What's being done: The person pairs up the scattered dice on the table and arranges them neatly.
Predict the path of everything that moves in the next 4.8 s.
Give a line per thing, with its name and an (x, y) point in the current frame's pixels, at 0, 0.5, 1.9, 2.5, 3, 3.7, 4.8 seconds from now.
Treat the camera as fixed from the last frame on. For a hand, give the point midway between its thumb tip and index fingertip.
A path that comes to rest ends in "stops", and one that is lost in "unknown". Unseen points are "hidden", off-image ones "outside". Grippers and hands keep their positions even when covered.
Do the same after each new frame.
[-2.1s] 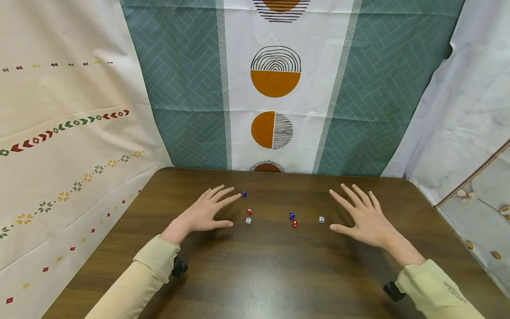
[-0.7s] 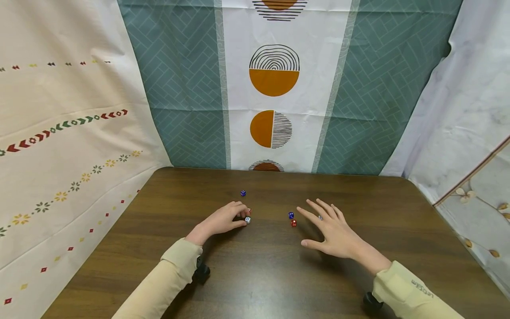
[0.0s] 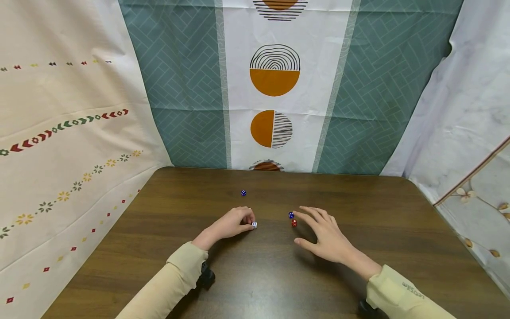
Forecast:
white die: (254, 224) (263, 229) (274, 239) stops
left hand: (252, 227) (260, 231) (270, 242) stops
right hand: (292, 227) (288, 227) (274, 243) (273, 243) (274, 243) (275, 244) (321, 207)

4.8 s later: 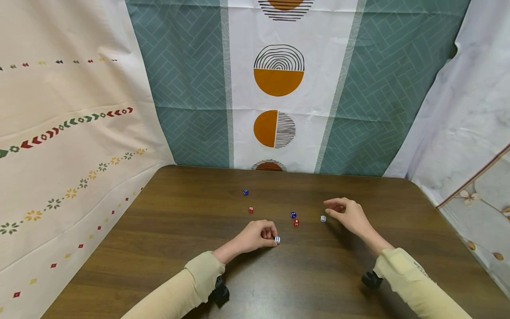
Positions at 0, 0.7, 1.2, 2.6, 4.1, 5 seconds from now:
white die: (324, 219) (323, 218) (318, 221) (287, 240) stops
right hand: (324, 208) (321, 219) (316, 224) (285, 243) stops

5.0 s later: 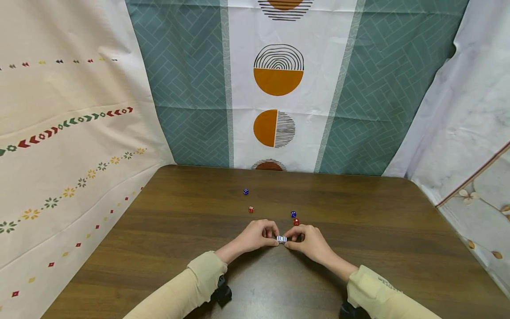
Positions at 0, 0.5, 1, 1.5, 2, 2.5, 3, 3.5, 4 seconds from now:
red die: (296, 222) (296, 222) (296, 222) (296, 223) (295, 222) (295, 221) (289, 222) (284, 226) (285, 227)
right hand: (282, 243) (286, 240) (291, 229) (295, 222) (295, 223) (293, 223) (288, 224) (283, 228) (283, 230)

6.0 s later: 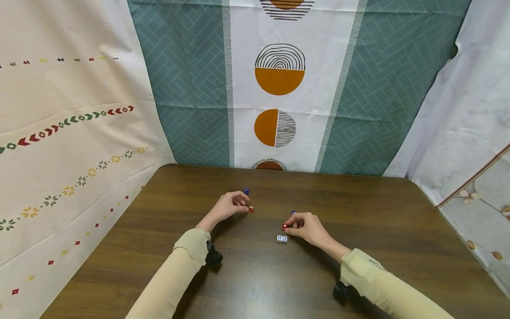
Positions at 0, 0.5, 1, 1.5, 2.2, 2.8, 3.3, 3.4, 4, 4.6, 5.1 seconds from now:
red die: (251, 209) (252, 209) (253, 210) (257, 210) (265, 213) (269, 217) (274, 221) (275, 222) (278, 225) stops
left hand: (246, 207) (249, 210) (250, 210) (253, 211) (261, 214) (266, 217) (271, 221) (272, 222) (274, 226) stops

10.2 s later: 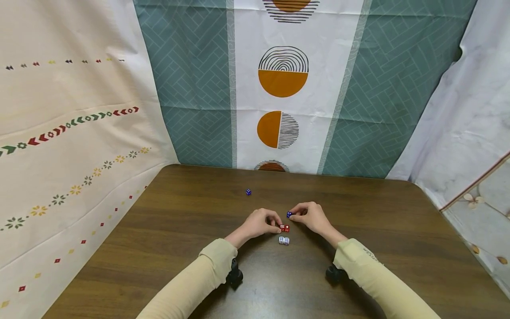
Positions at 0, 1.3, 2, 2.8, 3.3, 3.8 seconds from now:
left hand: (279, 229) (279, 229) (279, 229) (271, 226) (263, 211) (248, 191)

